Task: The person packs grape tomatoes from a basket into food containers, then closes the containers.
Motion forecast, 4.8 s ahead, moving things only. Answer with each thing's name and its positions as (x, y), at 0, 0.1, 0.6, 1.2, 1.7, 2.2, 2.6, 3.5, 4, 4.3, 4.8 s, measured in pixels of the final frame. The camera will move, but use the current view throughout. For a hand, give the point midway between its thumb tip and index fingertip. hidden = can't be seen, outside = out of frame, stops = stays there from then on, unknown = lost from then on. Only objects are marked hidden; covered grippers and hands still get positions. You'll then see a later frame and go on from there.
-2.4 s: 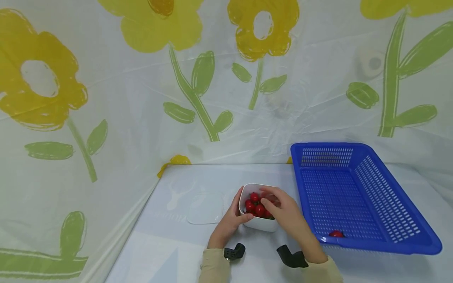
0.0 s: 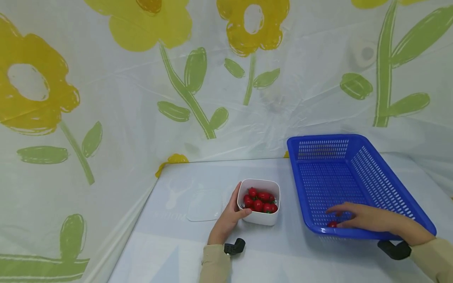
red grape tomato: (333, 225) (333, 225) (330, 223) (338, 220) (341, 211) (319, 202) (291, 189) (269, 191) (267, 192) (267, 192) (269, 200)
right hand: (332, 221) (331, 221) (329, 226) (334, 223) (336, 213) (315, 202) (290, 188) (268, 190) (263, 191) (264, 192) (261, 195)

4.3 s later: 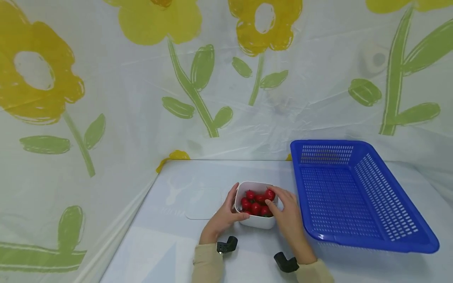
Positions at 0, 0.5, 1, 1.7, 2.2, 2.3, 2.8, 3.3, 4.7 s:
red grape tomato: (270, 194) (271, 203) (270, 204) (270, 204) (270, 204) (270, 204) (270, 204) hidden hidden
clear plastic container lid: (203, 203) (203, 203) (203, 203) (203, 203) (202, 206) (202, 205) (214, 192) (244, 183) hidden
left hand: (242, 199) (238, 199) (210, 186) (193, 202) (182, 197) (179, 194) (193, 183) (224, 178) unknown
right hand: (266, 195) (263, 197) (226, 209) (214, 216) (215, 215) (214, 213) (232, 196) (268, 186) unknown

